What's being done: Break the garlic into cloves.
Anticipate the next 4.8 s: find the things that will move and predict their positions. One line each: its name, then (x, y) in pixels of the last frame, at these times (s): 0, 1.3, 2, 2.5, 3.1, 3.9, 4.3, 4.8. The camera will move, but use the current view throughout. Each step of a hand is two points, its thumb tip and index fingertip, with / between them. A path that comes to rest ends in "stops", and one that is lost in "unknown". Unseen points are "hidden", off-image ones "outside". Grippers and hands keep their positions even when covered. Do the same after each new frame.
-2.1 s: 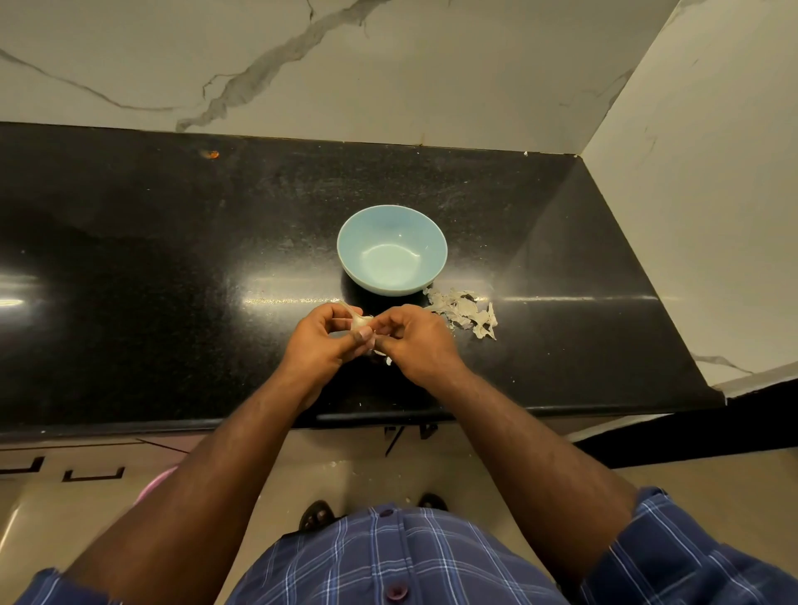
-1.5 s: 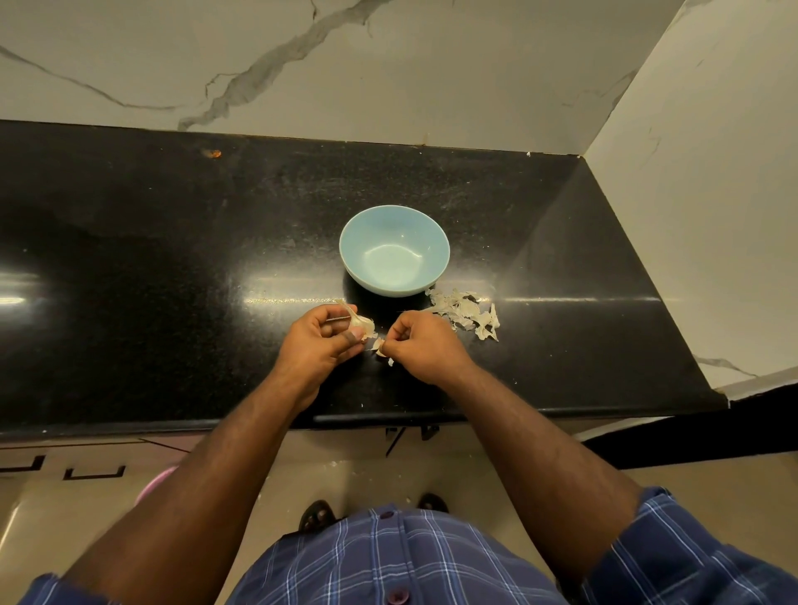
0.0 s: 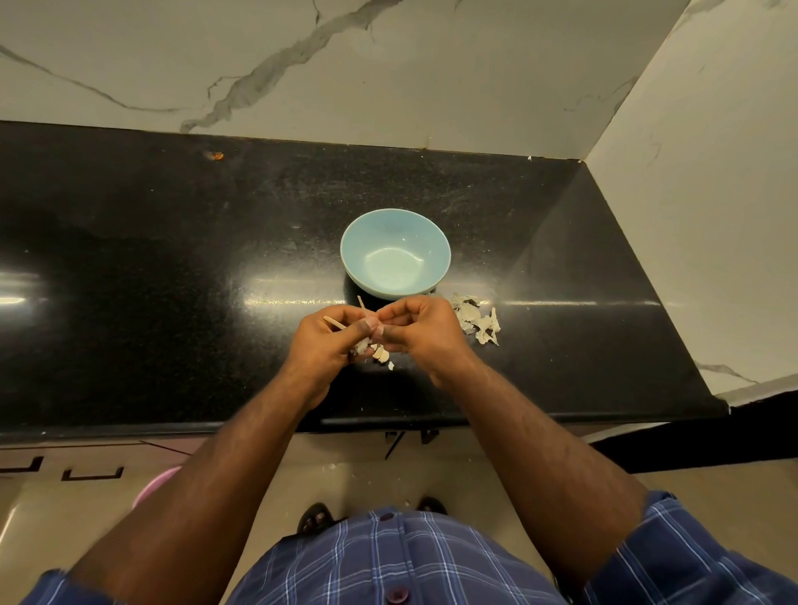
white garlic bulb: (363, 334) (361, 339) (356, 342) (358, 343) (358, 345) (347, 327) (366, 323) (369, 325)
left hand: (372, 321)/(375, 322) (374, 334)/(373, 334) (373, 334)/(375, 332) (377, 336)/(374, 331) (373, 346)/(375, 341) (352, 328)/(356, 312) (365, 327)/(367, 317) (366, 324)/(367, 316)
right hand: (375, 330)/(378, 321) (378, 333)/(375, 330) (381, 335)/(375, 329) (383, 334)/(381, 328) (456, 310)/(446, 303) (397, 334)/(387, 322) (366, 329)/(367, 320) (377, 323)/(370, 318)

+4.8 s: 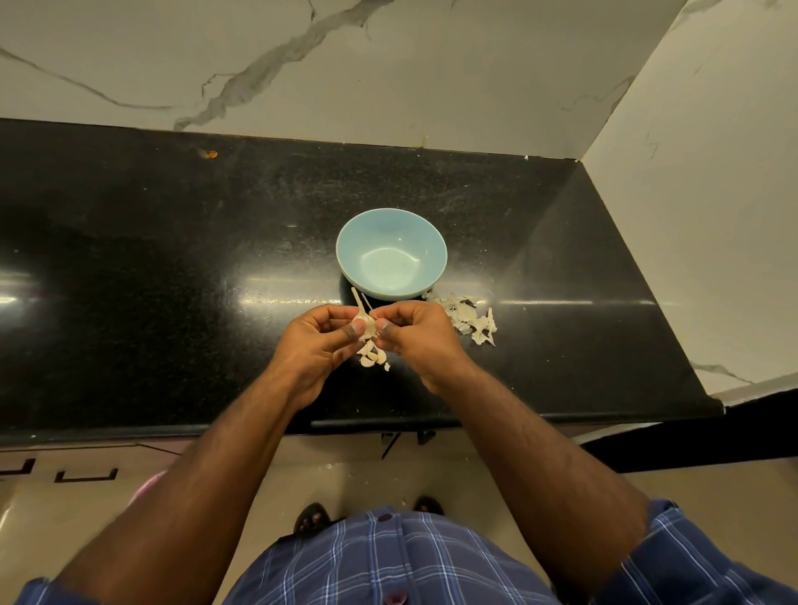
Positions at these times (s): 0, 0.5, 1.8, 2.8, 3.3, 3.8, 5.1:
white garlic bulb: (365, 326) (367, 329) (364, 329) (360, 331) (363, 336) (346, 343) (357, 334)
right hand: (373, 324)/(366, 319) (379, 320)/(373, 321) (366, 328)/(368, 326) (355, 332)/(359, 321) (373, 330)/(365, 326) (380, 338)/(372, 329) (359, 342)/(358, 327)

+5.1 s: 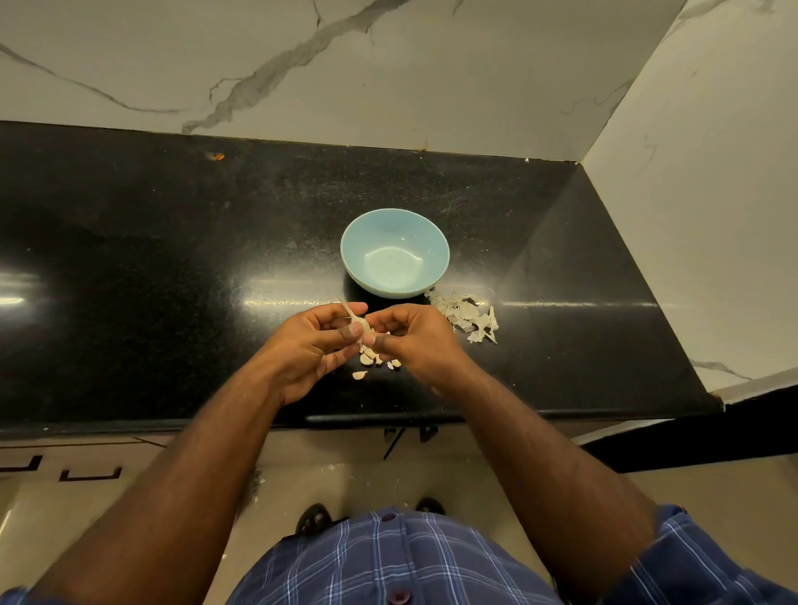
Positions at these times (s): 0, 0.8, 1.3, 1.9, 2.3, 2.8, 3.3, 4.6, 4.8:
white garlic bulb: (362, 329) (370, 329) (378, 327) (376, 330) (361, 327) (354, 322) (352, 333) (364, 328) (362, 325)
left hand: (360, 328)/(365, 309) (362, 321)/(367, 320) (369, 317)/(371, 318) (373, 322)/(374, 321) (366, 321)/(369, 321) (352, 318)/(357, 317) (356, 332)/(362, 329) (356, 314)/(363, 310) (364, 326)/(363, 308)
right hand: (364, 337)/(363, 322) (377, 322)/(371, 321) (377, 326)/(371, 315) (386, 326)/(375, 326) (410, 321)/(406, 318) (440, 319)/(435, 303) (394, 340)/(391, 326) (389, 340)/(391, 339) (390, 342)/(386, 339)

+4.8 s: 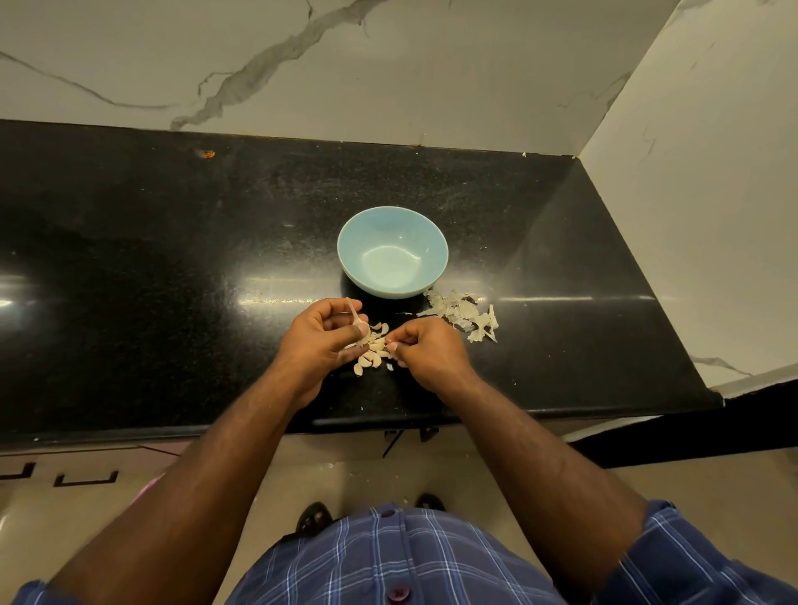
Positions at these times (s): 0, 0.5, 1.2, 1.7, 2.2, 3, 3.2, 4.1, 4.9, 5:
white garlic bulb: (360, 327) (363, 330) (369, 331) (379, 334) (380, 331) (370, 329) (361, 338) (347, 341) (364, 319) (368, 320)
left hand: (363, 329)/(361, 310) (366, 338)/(365, 312) (373, 340)/(371, 314) (377, 338)/(380, 322) (378, 335)/(379, 321) (364, 327)/(371, 316) (384, 327)/(381, 318) (363, 340)/(364, 340) (369, 305)/(386, 298) (370, 305)/(384, 301)
right hand: (389, 344)/(386, 341) (395, 348)/(391, 345) (418, 325)/(419, 311) (375, 336)/(379, 328) (388, 328)/(381, 323) (392, 321)/(387, 319) (388, 332)/(385, 320) (385, 348)/(385, 335) (370, 320)/(370, 313) (375, 316)/(373, 314)

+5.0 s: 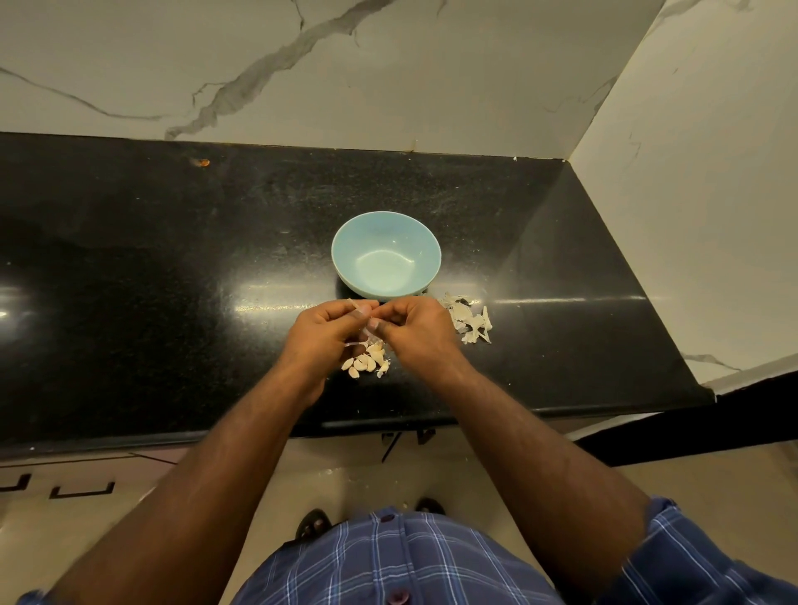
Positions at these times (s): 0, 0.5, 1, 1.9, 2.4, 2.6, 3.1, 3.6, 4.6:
white garlic bulb: (363, 323) (362, 330) (363, 333) (368, 335) (350, 339) (350, 339) (351, 341) (354, 341) (362, 340)
left hand: (364, 308)/(378, 304) (353, 319)/(358, 315) (359, 327)/(366, 323) (365, 328)/(370, 322) (340, 332)/(349, 323) (337, 333)/(348, 323) (343, 333)/(353, 323) (347, 333)/(357, 323) (356, 337)/(370, 330)
right hand: (370, 319)/(367, 317) (385, 339)/(384, 335) (363, 334)/(361, 322) (376, 328)/(369, 327) (382, 343)/(378, 334) (379, 343)/(377, 337) (390, 338)/(382, 337) stops

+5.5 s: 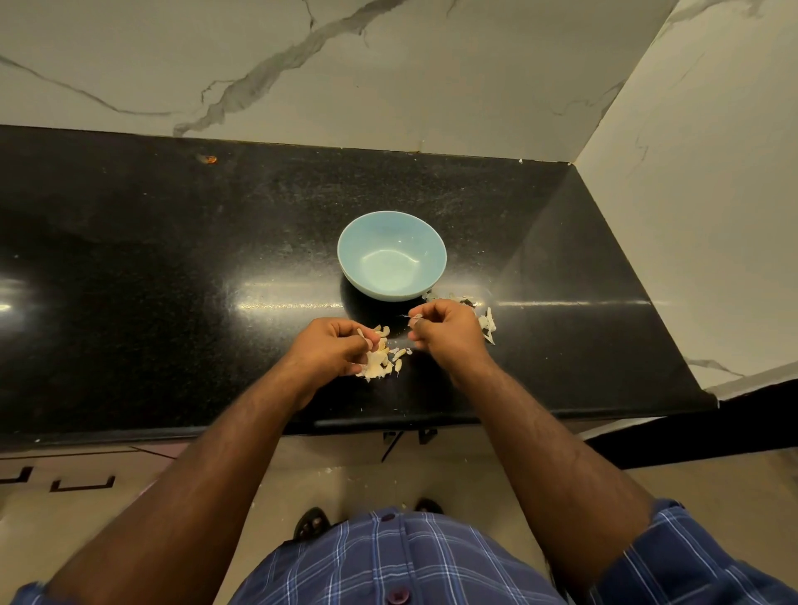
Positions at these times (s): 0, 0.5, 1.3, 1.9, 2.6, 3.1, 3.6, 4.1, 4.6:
white garlic bulb: (367, 342) (365, 340) (372, 329) (372, 330) (332, 321) (344, 320) (436, 318) hidden hidden
left hand: (365, 345)/(377, 345) (364, 343)/(377, 341) (369, 329)/(376, 318) (369, 328)/(376, 312) (330, 314)/(336, 298) (345, 313)/(346, 298) (382, 322)/(382, 306) (362, 349)/(364, 326) (369, 363)/(362, 332)
right hand: (420, 321)/(413, 318) (463, 309)/(458, 300) (376, 330)/(376, 329) (382, 331)/(382, 337) (393, 337)/(385, 327) (410, 353)/(387, 316) (448, 329)/(450, 328) (436, 344)/(435, 335) (395, 355)/(395, 334)

